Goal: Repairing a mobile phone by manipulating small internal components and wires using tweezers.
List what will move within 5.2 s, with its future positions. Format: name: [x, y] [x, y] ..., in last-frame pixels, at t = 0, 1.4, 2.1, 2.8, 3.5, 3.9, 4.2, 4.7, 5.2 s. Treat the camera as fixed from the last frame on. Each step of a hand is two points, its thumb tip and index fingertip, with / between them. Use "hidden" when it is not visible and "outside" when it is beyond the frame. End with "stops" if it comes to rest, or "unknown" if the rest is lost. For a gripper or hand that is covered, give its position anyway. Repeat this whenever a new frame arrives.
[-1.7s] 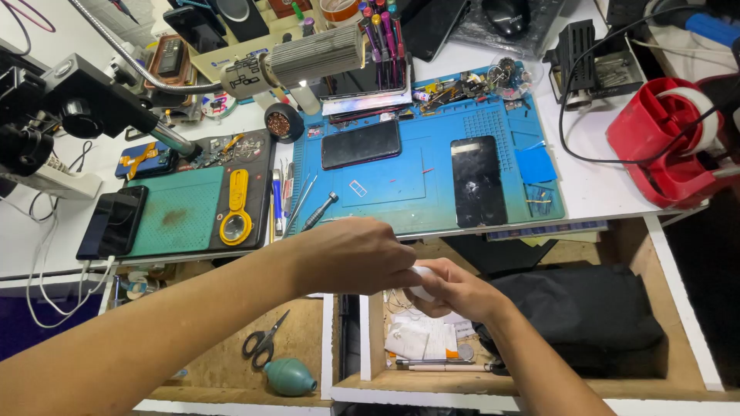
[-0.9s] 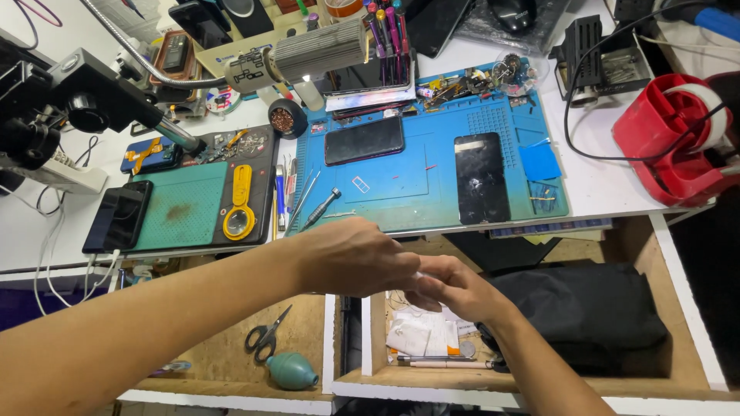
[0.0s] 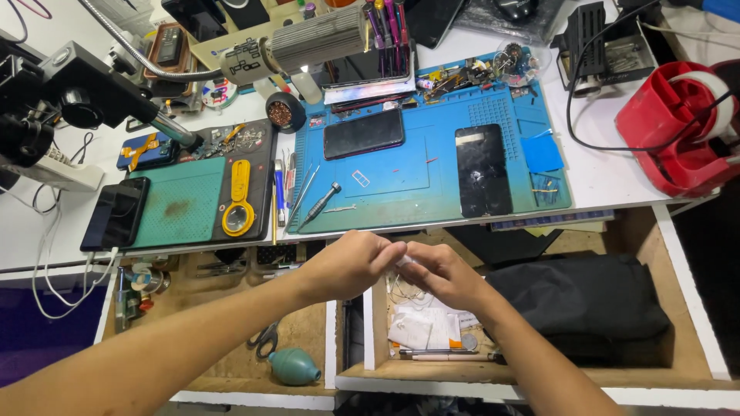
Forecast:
small white glue bottle: [405, 261] [403, 250] [399, 253] [399, 246] [405, 244] [408, 244] [399, 262] [386, 290] [380, 280]
left hand: [410, 244]/[377, 277] [403, 230]/[378, 275] [394, 237]/[381, 276] [409, 253]/[386, 243] [408, 246]/[388, 248] [408, 229]/[391, 251] [393, 259]/[392, 245] [376, 296]/[368, 288] [375, 277]/[364, 294]
right hand: [402, 265]/[398, 278] [401, 258]/[395, 243] [400, 263]/[393, 251] [404, 254]/[398, 242] [400, 254]/[397, 244] [405, 251]/[400, 240] [405, 265]/[392, 276] [389, 292]/[368, 293] [381, 285]/[372, 272]

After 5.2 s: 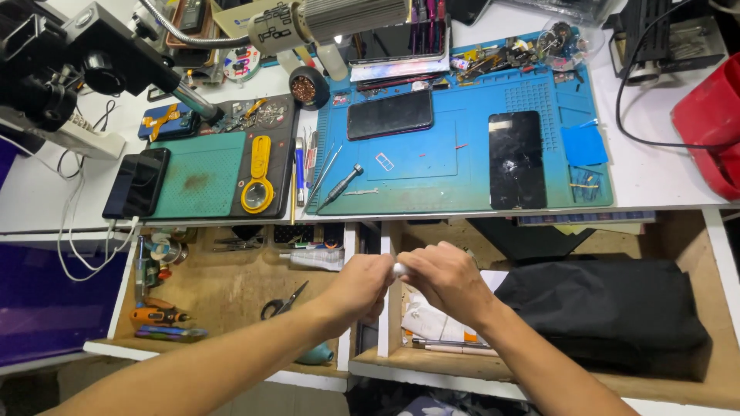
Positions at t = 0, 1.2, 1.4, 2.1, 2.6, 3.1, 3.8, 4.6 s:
small white glue bottle: [400, 269] [472, 228] [465, 237] [475, 239] [455, 229] [542, 186] [573, 197] [567, 197]
left hand: [395, 265]/[383, 283] [416, 189]/[413, 170] [449, 245]/[432, 232] [476, 214]/[438, 249] [472, 215]/[435, 249] [471, 267]/[477, 254] [474, 300]/[477, 296] [470, 297]/[473, 297]
right hand: [402, 275]/[393, 260] [442, 233]/[449, 226] [434, 243]/[447, 234] [469, 238]/[462, 232] [474, 224]/[457, 244] [560, 181]/[555, 175] [573, 191]/[576, 188] [565, 191]/[572, 187]

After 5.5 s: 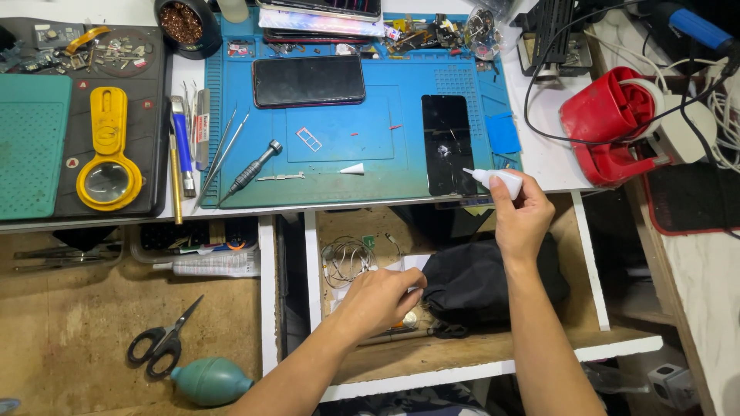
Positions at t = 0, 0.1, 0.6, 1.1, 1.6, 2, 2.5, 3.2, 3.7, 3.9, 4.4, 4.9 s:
small white glue bottle: [498, 181] [498, 182] [497, 180] [497, 180] [500, 179] [508, 177] [521, 187] [430, 232] [429, 226] [427, 227] [419, 233] [425, 233]
white conical glue cap: [354, 169] [354, 169] [354, 169] [354, 169] [354, 169] [354, 169] [354, 169] [360, 165] [418, 209] [423, 215] hidden hidden
left hand: [418, 292]/[417, 290] [417, 292]/[417, 290] [417, 293]/[416, 291] [415, 294]/[417, 293] [415, 293]/[416, 291] [414, 293]/[415, 289] [409, 262]/[414, 252] [363, 172]/[359, 163] [421, 216]/[426, 205] [426, 220]/[430, 211] [422, 233]/[412, 238] [433, 234]/[409, 235]
right hand: [493, 178]/[501, 172] [493, 177]/[501, 171] [490, 176]/[500, 170] [490, 176]/[499, 171] [496, 174]/[503, 170] [518, 174]/[514, 175] [530, 186]/[513, 183] [437, 222]/[425, 225] [438, 218]/[423, 213] [436, 219]/[420, 216] [426, 229]/[414, 222] [431, 231]/[417, 225]

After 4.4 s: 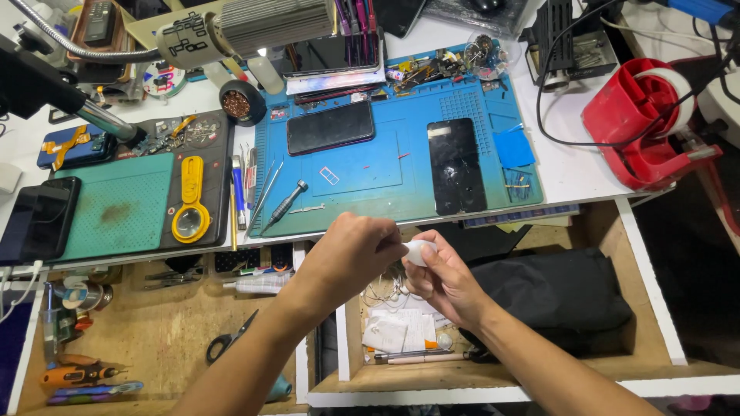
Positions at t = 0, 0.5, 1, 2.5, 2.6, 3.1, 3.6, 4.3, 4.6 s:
small white glue bottle: [419, 252] [423, 251] [416, 257] [409, 267] [415, 266] [412, 266] [409, 272] [415, 267] [415, 264]
left hand: [400, 250]/[392, 255] [410, 250]/[390, 252] [398, 248]/[379, 279] [392, 251]/[369, 293] [400, 262]/[383, 294] [403, 277]/[373, 276] [400, 290]/[363, 286] [386, 251]/[372, 292] [400, 280]/[369, 274]
right hand: [423, 248]/[414, 242] [427, 249]/[416, 244] [420, 253]/[412, 249] [417, 259]/[411, 265] [418, 260]/[413, 266] [418, 252]/[413, 266] [413, 260]/[411, 272] [418, 264]/[416, 261] [419, 246]/[412, 267]

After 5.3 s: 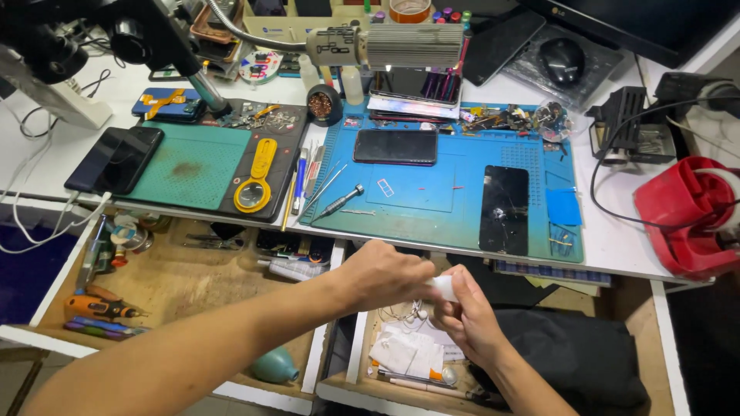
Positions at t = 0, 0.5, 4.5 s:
left hand: [440, 297]/[411, 280] [442, 299]/[413, 284] [261, 114]/[261, 115]
right hand: [458, 272]/[445, 287] [453, 272]/[445, 287] [452, 320]/[444, 296]

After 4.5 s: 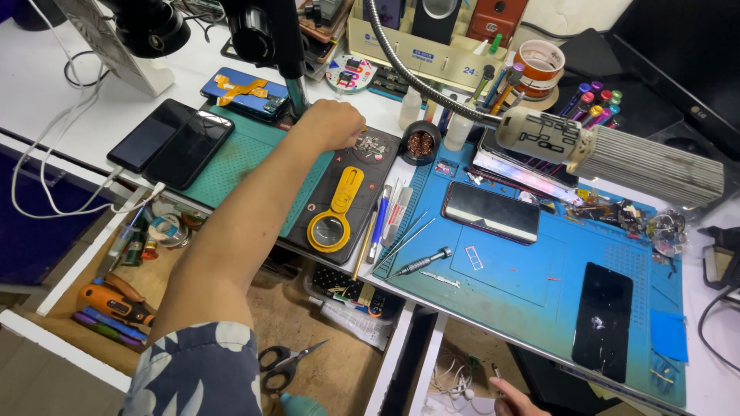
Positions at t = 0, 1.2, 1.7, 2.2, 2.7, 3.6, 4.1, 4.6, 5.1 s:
curved metal tweezers: [404, 239] [404, 239] [404, 239] [404, 239] [404, 239] [404, 239] [401, 221] [456, 243] [499, 284]
tiny red phone button: [513, 269] [513, 269] [516, 294] [518, 321] [521, 352] [530, 344] stops
left hand: [351, 134]/[349, 134] [520, 400]/[527, 379] [506, 270]/[509, 267] [500, 263]/[506, 262] [526, 358]/[513, 362] [410, 251]/[408, 231] [403, 234]/[395, 232] [460, 249]/[453, 240] [502, 290]/[505, 277]
right hand: [500, 406]/[496, 376] [536, 408]/[527, 400] [595, 373]/[598, 368] [579, 372]/[575, 357] [521, 354]/[511, 355] [537, 349]/[527, 351] stops

